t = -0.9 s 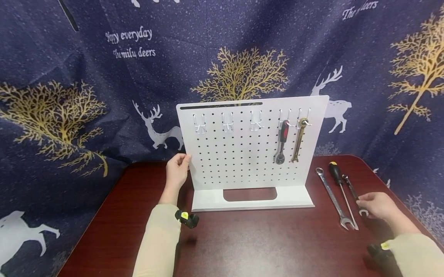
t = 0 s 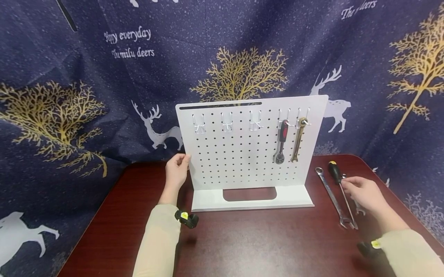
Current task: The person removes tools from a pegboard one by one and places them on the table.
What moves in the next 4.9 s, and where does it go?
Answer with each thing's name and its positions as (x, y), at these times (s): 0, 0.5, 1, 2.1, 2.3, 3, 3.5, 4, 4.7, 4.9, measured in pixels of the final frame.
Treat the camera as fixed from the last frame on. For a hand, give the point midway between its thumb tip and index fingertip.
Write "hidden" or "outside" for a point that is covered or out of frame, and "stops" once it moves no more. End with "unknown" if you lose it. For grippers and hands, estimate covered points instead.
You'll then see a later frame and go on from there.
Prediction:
ratchet with red and black handle: (282, 142) (282, 142) (282, 142) (283, 143) (284, 144) (290, 152) (295, 153) (304, 158) (331, 171) (342, 174)
right hand: (344, 182) (320, 170) (302, 158) (278, 151) (278, 154) (286, 165) (292, 168) (298, 174) (323, 182) (335, 183)

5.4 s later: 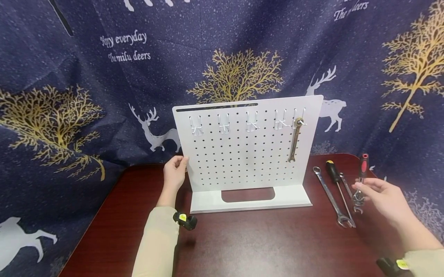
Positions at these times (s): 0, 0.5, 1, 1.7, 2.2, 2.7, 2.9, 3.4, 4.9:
ratchet with red and black handle: (361, 178) (368, 183) (364, 185) (360, 187) (358, 191) stops
right hand: (358, 185) (365, 188) (365, 187) (363, 188) (363, 190) (359, 182) (354, 177) (331, 166) (291, 148)

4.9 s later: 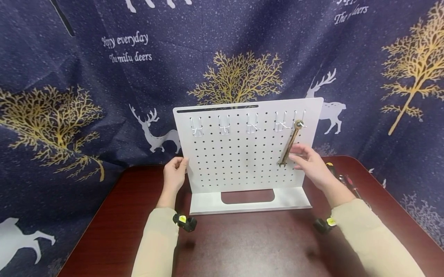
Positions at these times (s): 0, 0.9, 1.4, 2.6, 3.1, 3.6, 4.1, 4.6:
gold combination wrench: (291, 143) (297, 151) (303, 155) (363, 174) (370, 182) (377, 193) (372, 194) (367, 194)
right hand: (291, 150) (291, 165) (296, 173) (357, 188) (368, 197) (372, 207) unknown

